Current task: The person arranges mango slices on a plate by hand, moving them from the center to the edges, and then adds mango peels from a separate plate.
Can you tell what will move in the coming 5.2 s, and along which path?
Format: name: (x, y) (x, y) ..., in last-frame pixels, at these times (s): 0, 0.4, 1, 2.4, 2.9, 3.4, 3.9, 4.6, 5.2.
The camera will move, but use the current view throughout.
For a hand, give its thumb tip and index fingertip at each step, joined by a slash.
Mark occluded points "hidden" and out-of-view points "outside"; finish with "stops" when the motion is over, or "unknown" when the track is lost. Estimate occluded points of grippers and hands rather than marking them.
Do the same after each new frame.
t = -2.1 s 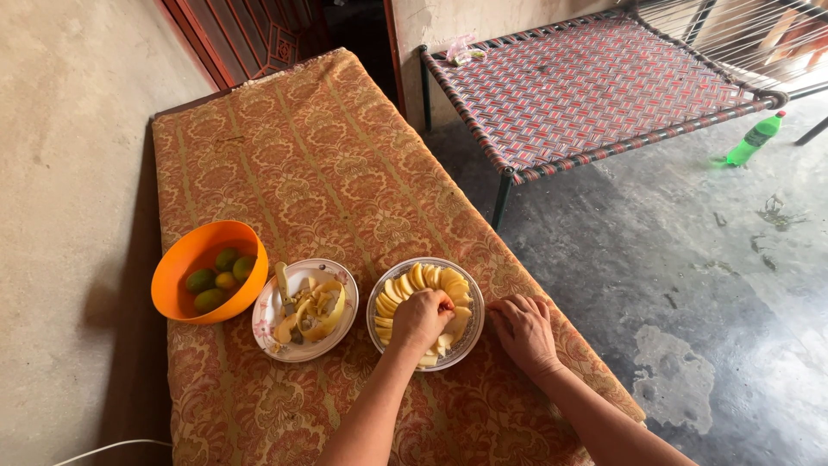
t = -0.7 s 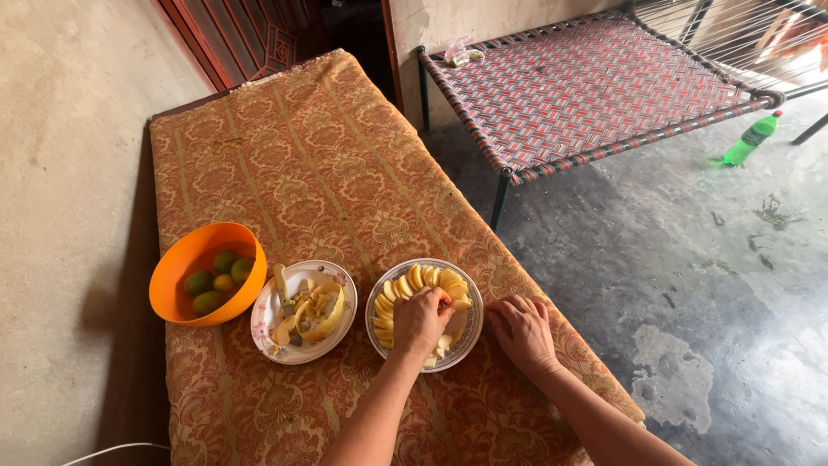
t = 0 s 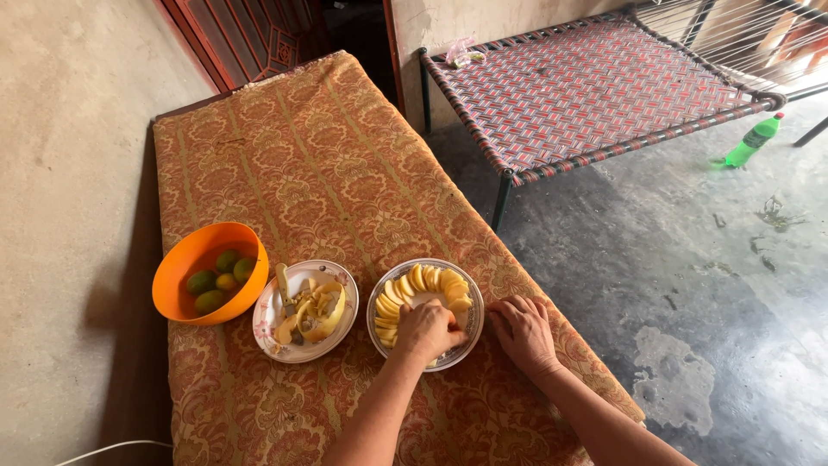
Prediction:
yellow mango slice: (454, 329) (463, 317) (458, 304) (460, 303) (464, 312) stops
left hand: (463, 339)/(451, 329) (456, 318)/(452, 318) (454, 308)/(448, 312) (456, 302)/(448, 303) (436, 286)/(431, 289) (392, 313)/(386, 291) (414, 385)/(385, 343) (420, 368)/(391, 331) (422, 369)/(411, 341)
right hand: (493, 315)/(491, 306) (493, 314)/(491, 306) (492, 314)/(490, 304) (493, 312)/(491, 304) (493, 312)/(492, 303) (489, 315)/(493, 279) (481, 353)/(493, 311) (486, 341)/(493, 297) (493, 347)/(498, 300)

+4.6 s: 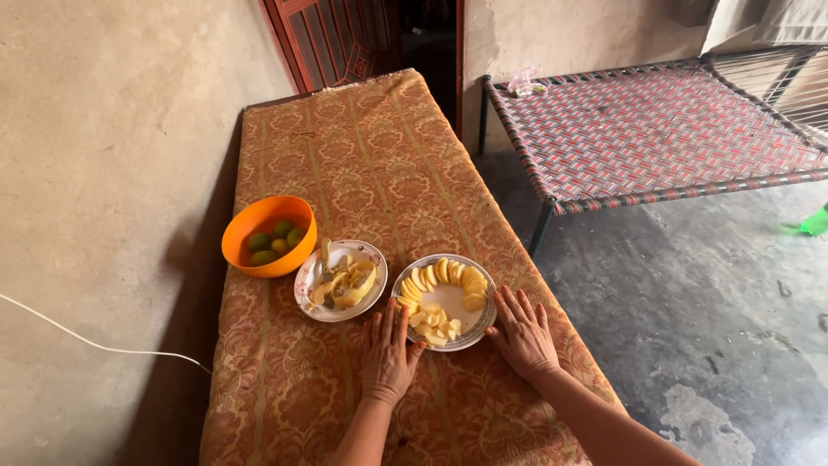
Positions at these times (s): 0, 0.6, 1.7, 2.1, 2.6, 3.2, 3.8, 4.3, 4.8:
yellow mango slice: hidden hidden (434, 315) (434, 311) (472, 299) stops
left hand: (423, 339)/(404, 303) (425, 340)/(419, 314) (428, 343)/(436, 329) (432, 323)/(436, 311) (466, 299)/(466, 293) (463, 298)/(467, 294) (466, 296)/(466, 294) (450, 287)/(449, 286) (449, 327)/(449, 310)

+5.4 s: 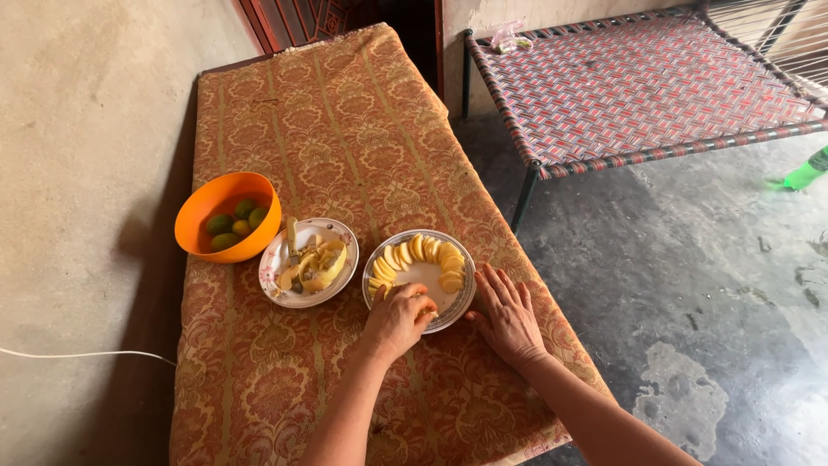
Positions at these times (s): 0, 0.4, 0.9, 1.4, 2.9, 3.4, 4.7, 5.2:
yellow mango slice: (428, 312) (435, 316) (442, 310) (447, 287) (448, 281) (449, 283) hidden hidden
left hand: (432, 316)/(430, 311) (432, 318)/(433, 313) (434, 314)/(439, 308) (442, 288)/(443, 287) (442, 283)/(438, 283) (429, 303)/(424, 290) (440, 287)/(443, 284) (443, 287)/(439, 282)

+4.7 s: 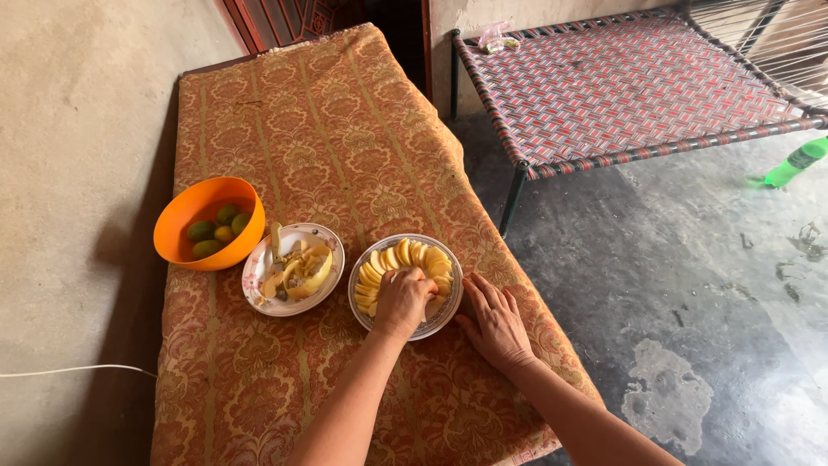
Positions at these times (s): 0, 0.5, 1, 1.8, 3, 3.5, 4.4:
yellow mango slice: hidden hidden hidden (418, 301) (433, 298) (435, 289) (438, 287)
left hand: (429, 293)/(433, 289) (432, 292)/(428, 288) (432, 291)/(427, 286) (419, 300)/(413, 295) (434, 298)/(425, 296) (423, 291)/(424, 289) (429, 289)/(428, 286)

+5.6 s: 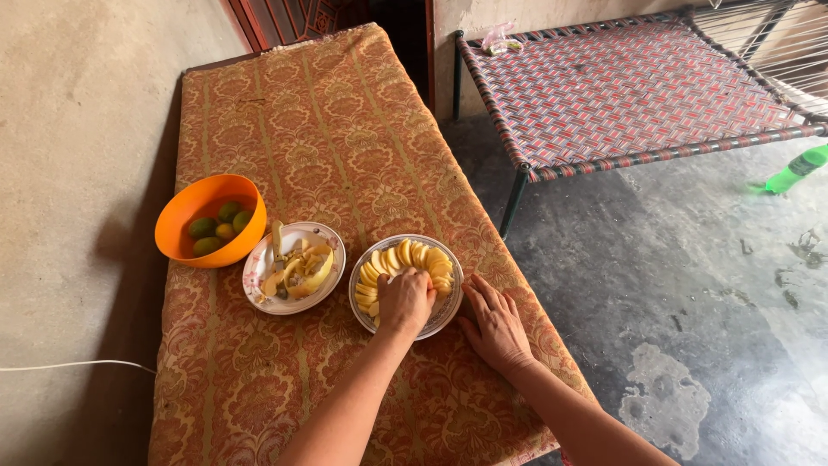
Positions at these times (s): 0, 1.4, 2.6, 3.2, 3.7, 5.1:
yellow mango slice: hidden (416, 317) (433, 293) (436, 291) (437, 292) hidden
left hand: (432, 292)/(423, 290) (413, 330)/(411, 311) (426, 294)/(424, 295) (424, 288)/(420, 291) (415, 316)/(419, 309) (427, 298)/(421, 299)

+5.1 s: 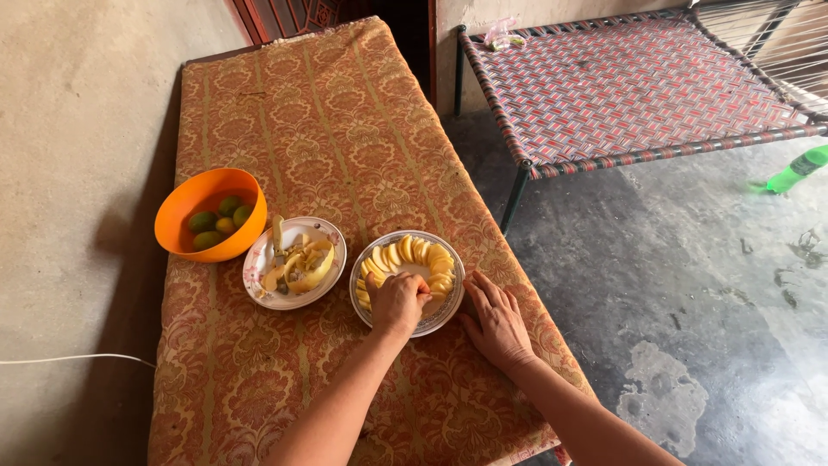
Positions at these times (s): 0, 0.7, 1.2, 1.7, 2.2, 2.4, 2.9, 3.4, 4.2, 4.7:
yellow mango slice: hidden hidden hidden (405, 288) (411, 285) (429, 292) stops
left hand: (428, 295)/(422, 296) (426, 297)/(414, 291) (393, 299)/(407, 291) (398, 298)/(399, 296) (404, 281)/(402, 282) (418, 293)/(414, 294) (422, 304)/(418, 303) (414, 297)/(414, 296) (415, 303)/(417, 299) (405, 311)/(412, 309)

